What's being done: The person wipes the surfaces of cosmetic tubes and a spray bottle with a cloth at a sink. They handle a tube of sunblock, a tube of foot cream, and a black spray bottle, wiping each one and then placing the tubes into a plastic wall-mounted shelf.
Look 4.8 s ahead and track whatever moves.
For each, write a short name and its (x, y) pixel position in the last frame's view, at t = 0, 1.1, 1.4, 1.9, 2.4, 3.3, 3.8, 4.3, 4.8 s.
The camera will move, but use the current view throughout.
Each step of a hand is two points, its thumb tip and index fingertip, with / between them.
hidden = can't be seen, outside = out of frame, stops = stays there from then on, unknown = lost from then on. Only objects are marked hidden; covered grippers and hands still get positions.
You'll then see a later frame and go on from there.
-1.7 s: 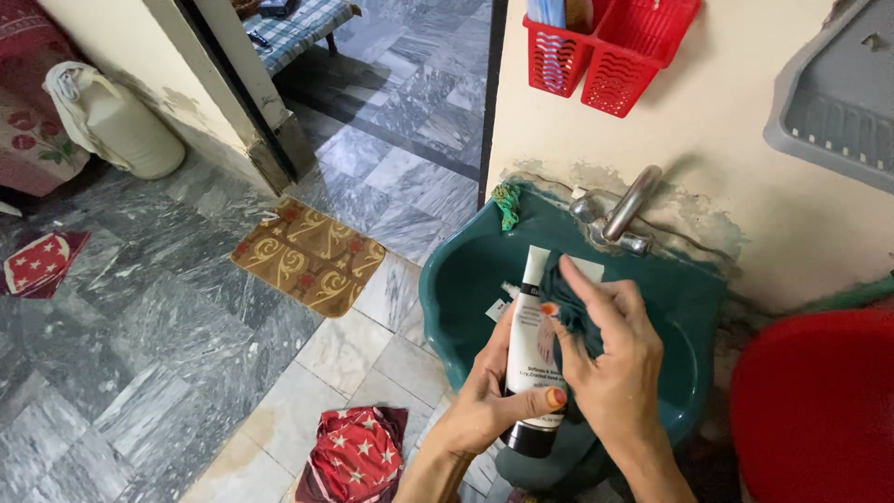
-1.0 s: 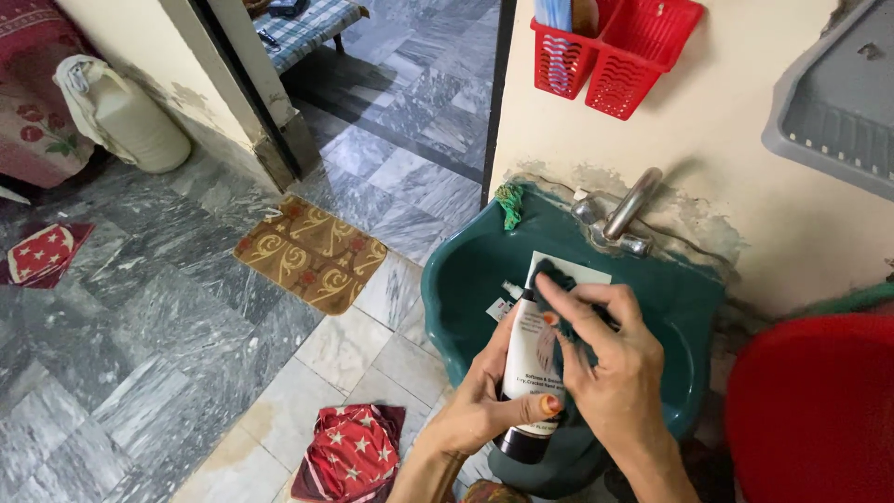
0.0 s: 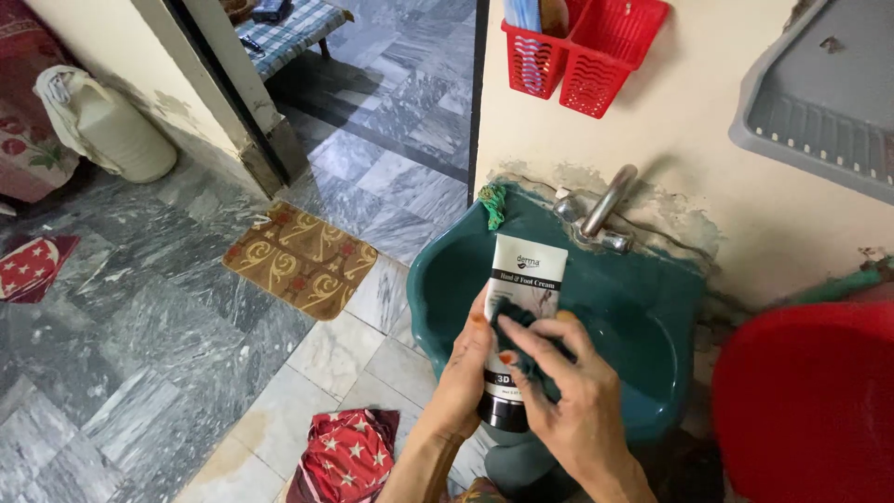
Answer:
white foot cream tube with black cap: (517, 330) (510, 330) (485, 306) (504, 315) (504, 331) (503, 346) (510, 347) (500, 339) (475, 308)
dark green cloth: (531, 347) (556, 311) (525, 345) (555, 325) (531, 335) (515, 307) (553, 298) (522, 287) (467, 326)
left hand: (480, 315)/(500, 278) (468, 304)/(497, 285) (442, 285)/(477, 274) (469, 294)/(486, 266) (477, 306)/(496, 293) (482, 320)/(501, 289) (488, 327)/(509, 291) (471, 324)/(501, 296) (402, 301)/(465, 281)
right hand: (513, 370)/(509, 319) (540, 318)/(552, 284) (518, 358)/(521, 334) (543, 332)/(553, 300) (512, 339)/(526, 312) (504, 335)/(501, 281) (537, 297)/(546, 253) (508, 297)/(514, 251) (463, 349)/(452, 312)

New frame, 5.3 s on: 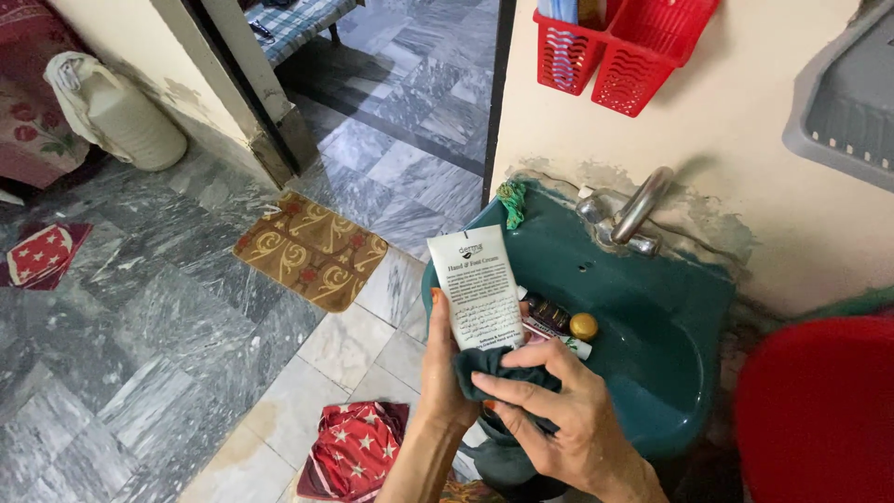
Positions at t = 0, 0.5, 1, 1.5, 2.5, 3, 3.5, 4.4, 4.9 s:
white foot cream tube with black cap: (483, 314) (515, 339) (498, 329) (473, 315) (499, 330) (461, 306) (469, 315) (461, 309) (465, 305)
dark green cloth: (500, 377) (545, 316) (533, 327) (508, 389) (544, 333) (505, 374) (503, 372) (514, 396) (529, 386)
left hand: (431, 294)/(498, 282) (482, 319)/(510, 307) (457, 310)/(491, 299) (437, 299)/(473, 286) (466, 310)/(490, 289) (429, 293)/(459, 269) (439, 299)/(469, 280) (437, 303)/(464, 283) (436, 293)/(453, 272)
right hand: (496, 404)/(481, 377) (530, 324)/(528, 294) (520, 339)/(519, 309) (503, 402)/(499, 372) (529, 336)/(534, 310) (494, 402)/(496, 373) (504, 391)/(495, 357) (492, 381)/(536, 351) (514, 359)/(531, 339)

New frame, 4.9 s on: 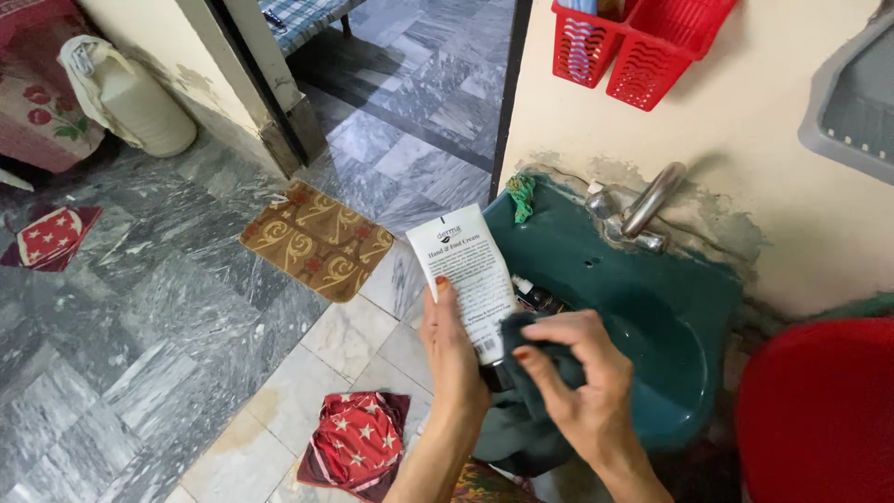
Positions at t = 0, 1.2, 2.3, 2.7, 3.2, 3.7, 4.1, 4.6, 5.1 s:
white foot cream tube with black cap: (471, 296) (531, 337) (516, 319) (500, 319) (523, 346) (545, 330) (601, 314) (715, 306) (879, 284)
dark green cloth: (534, 377) (555, 316) (509, 343) (505, 377) (563, 309) (568, 345) (599, 399) (670, 420) (722, 419)
left hand: (443, 283)/(460, 263) (506, 321)/(523, 290) (462, 320)/(501, 283) (467, 299)/(487, 290) (489, 302)/(518, 293) (504, 283)/(529, 288) (554, 262)/(583, 275) (670, 264)/(677, 271) (833, 360)/(801, 298)
right hand: (519, 350)/(536, 331) (544, 291)/(558, 273) (502, 353)/(494, 313) (500, 373)/(490, 345) (558, 297)/(573, 262) (558, 334)/(543, 326) (607, 362)/(574, 338) (697, 391)/(665, 347) (783, 369)/(749, 365)

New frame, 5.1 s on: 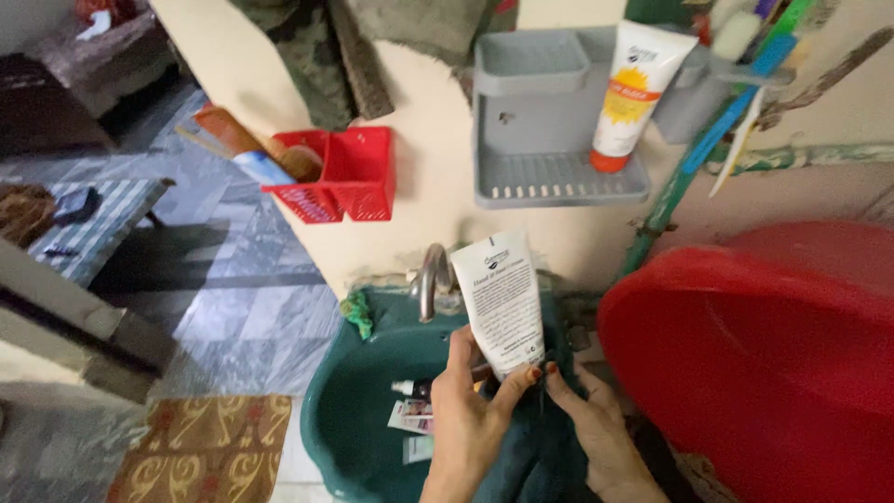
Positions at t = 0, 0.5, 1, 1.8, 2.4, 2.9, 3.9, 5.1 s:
white foot cream tube with black cap: (504, 314) (532, 262) (573, 175) (565, 139) stops
dark green cloth: (538, 433) (571, 360) (598, 283) (577, 251) (572, 258) (570, 261) (581, 284) outside
left hand: (529, 370)/(494, 333) (562, 309)/(533, 275) (587, 202)/(572, 167) (560, 161)/(559, 134) (551, 163)/(531, 133) (545, 168)/(528, 141) (546, 207)/(534, 170) (454, 498)/(457, 490)
right hand: (550, 369)/(539, 374) (573, 335)/(586, 304) (593, 243)/(619, 209) (574, 206)/(599, 159) (568, 216)/(576, 171) (567, 213)/(580, 158) (575, 269)/(589, 224) (477, 479)/(487, 441)

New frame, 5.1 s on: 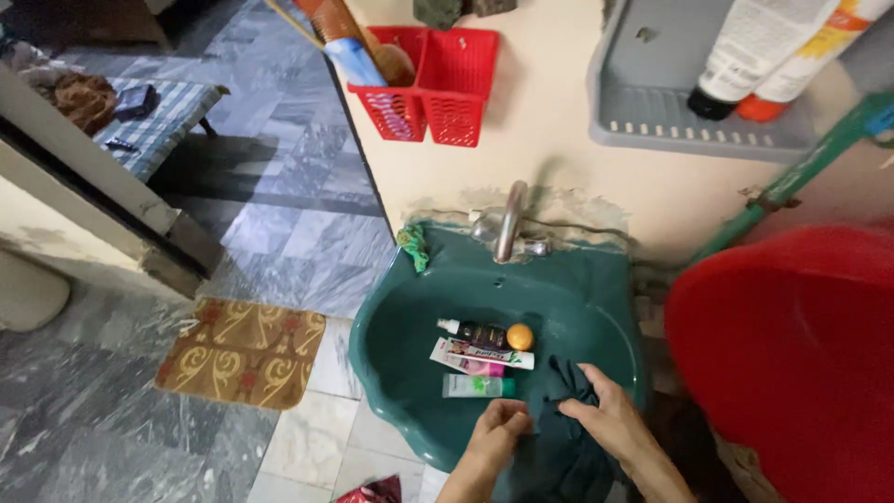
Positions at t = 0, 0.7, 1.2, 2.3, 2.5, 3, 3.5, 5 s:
dark green cloth: (567, 426) (532, 408) (504, 389) (490, 382) (524, 396) (550, 400) (552, 445) (524, 447)
black spray bottle with white nozzle: (478, 334) (478, 334) (478, 334) (456, 345) (461, 367) (507, 410) (506, 430) (490, 399)
left hand: (524, 414)/(526, 408) (454, 398)/(448, 389) (469, 367)/(462, 361) (464, 345)/(458, 338) (451, 357)/(456, 345) (490, 396)/(501, 377) (512, 434)/(509, 403) (495, 400)/(467, 375)
right hand: (559, 401)/(569, 369) (519, 374)/(544, 347) (486, 345)/(500, 314) (472, 357)/(474, 334) (518, 363)/(528, 351) (593, 348)/(546, 335) (544, 386)/(541, 358) (520, 352)/(498, 334)

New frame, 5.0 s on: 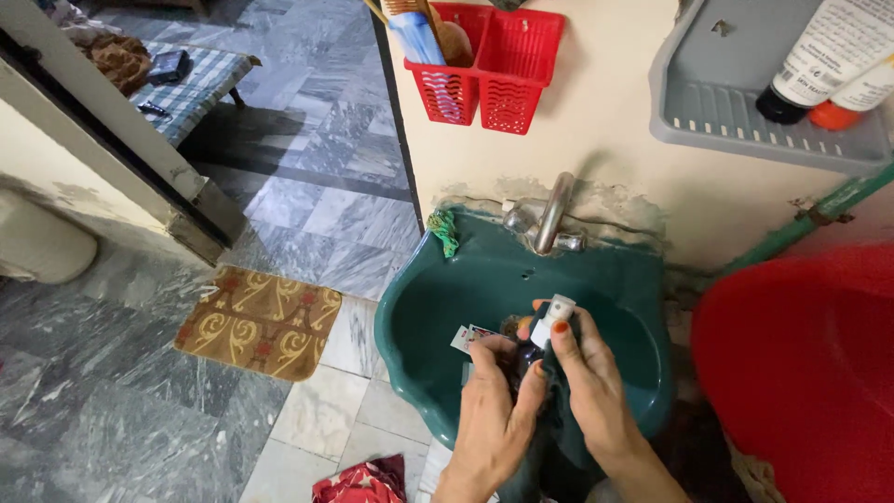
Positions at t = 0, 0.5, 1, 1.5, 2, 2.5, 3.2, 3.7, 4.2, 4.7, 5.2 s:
dark green cloth: (562, 412) (570, 417) (570, 417) (575, 446) (575, 453) (546, 420) (505, 397) (514, 419) (519, 423) stops
black spray bottle with white nozzle: (531, 366) (547, 388) (547, 374) (552, 374) (546, 382) (510, 365) (486, 353) (491, 362) (497, 358) stops
left hand: (540, 364)/(510, 342) (526, 354)/(539, 363) (567, 387)/(531, 346) (561, 375)/(534, 357) (511, 359)/(536, 355) (480, 340)/(505, 334) (453, 339)/(486, 334) (486, 355)/(487, 341) (488, 346)/(489, 320) (484, 351)/(501, 337) (504, 354)/(491, 327)
right hand: (563, 323)/(538, 308) (570, 323)/(544, 304) (570, 320)/(558, 295) (575, 323)/(562, 296) (576, 334)/(554, 299) (570, 343)/(572, 290) (493, 418)/(483, 373) (517, 358)/(509, 323) (544, 360)/(521, 315) (545, 355)/(526, 316) (533, 364)/(531, 314)

